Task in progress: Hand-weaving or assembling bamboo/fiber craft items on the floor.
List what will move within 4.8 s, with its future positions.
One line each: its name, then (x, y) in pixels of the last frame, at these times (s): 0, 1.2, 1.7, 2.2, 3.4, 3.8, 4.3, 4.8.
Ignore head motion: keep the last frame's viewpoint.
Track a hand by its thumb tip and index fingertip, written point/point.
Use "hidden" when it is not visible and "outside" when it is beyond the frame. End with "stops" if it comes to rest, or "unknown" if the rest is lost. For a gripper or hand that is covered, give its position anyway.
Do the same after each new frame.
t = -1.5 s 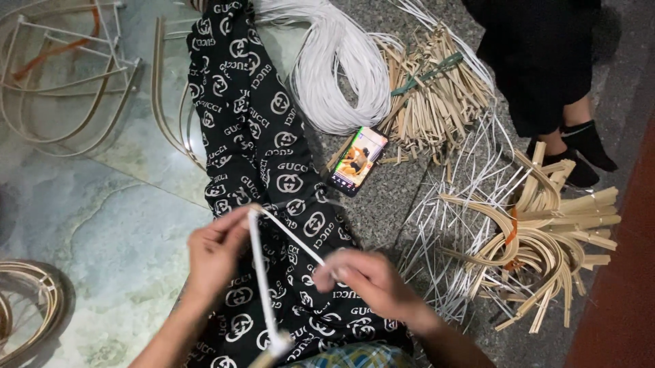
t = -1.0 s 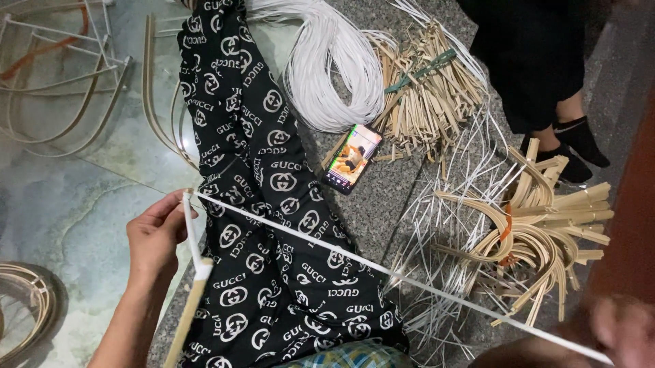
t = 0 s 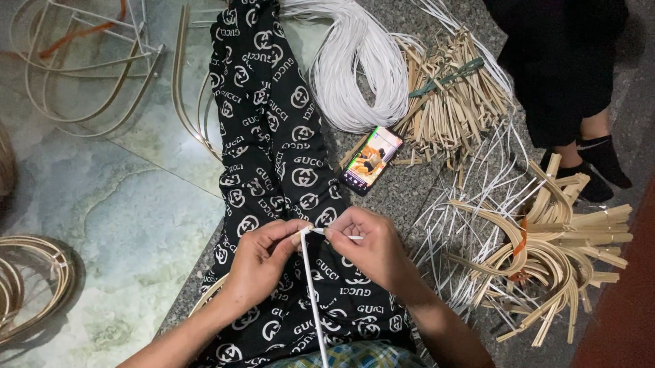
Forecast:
curved bamboo frame with white crossbar: (311, 294) (315, 301) (316, 302) (317, 303) (282, 253) (230, 268) (286, 305) (323, 339)
white binding strip: (343, 235) (347, 240) (349, 239) (349, 242) (281, 134) (272, 212) (243, 222) (312, 219)
left hand: (300, 238)/(309, 228) (305, 248)/(318, 237) (304, 250)/(316, 239) (304, 252)/(317, 240) (298, 217)/(308, 204) (296, 236)/(314, 221) (295, 260)/(310, 248) (329, 313)/(341, 312)
right hand: (329, 234)/(333, 236) (328, 245)/(330, 245) (330, 245)/(334, 245) (328, 248)/(332, 248) (429, 147)/(428, 107) (335, 275)/(333, 276) (360, 259)/(363, 276) (293, 270)/(288, 263)

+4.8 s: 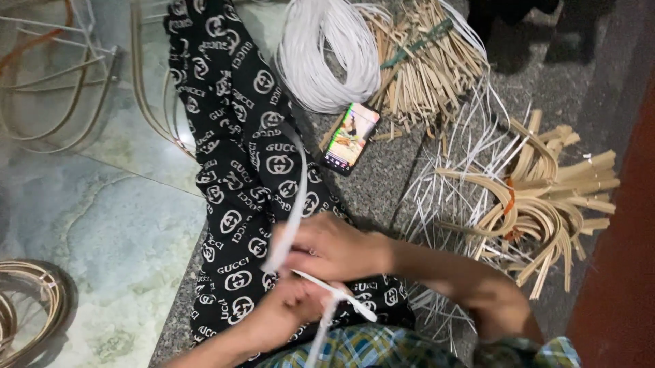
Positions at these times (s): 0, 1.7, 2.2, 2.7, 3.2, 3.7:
curved bamboo frame with white crossbar: (323, 327) hidden hidden (43, 177) (186, 146) (62, 89)
white binding strip: (297, 210) (255, 219) (234, 200) (217, 186) (247, 174) (252, 153)
teal-handled scissors: hidden hidden hidden (343, 201) (290, 264) (296, 261)
right hand: (278, 261)/(274, 255) (309, 258)/(310, 256) (301, 207)/(301, 196) (349, 206)/(344, 194) (288, 286)/(283, 268) (283, 282)/(296, 264)

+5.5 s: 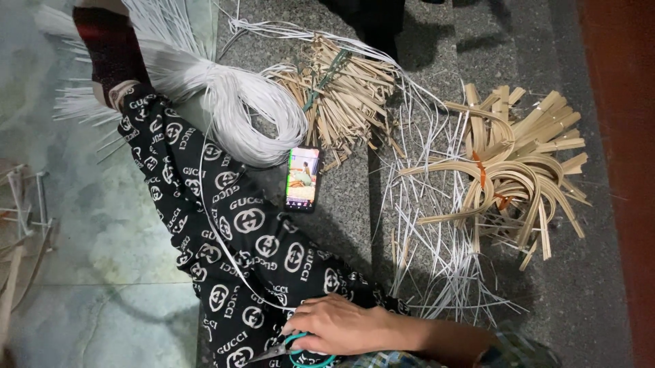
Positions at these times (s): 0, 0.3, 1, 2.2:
teal-handled scissors: (292, 351) (299, 332) stops
curved bamboo strip: hidden (64, 264) (134, 226) (158, 238)
right hand: (297, 351)/(291, 334) (294, 314)/(291, 306) (327, 202)/(333, 194) (343, 188)/(337, 191)

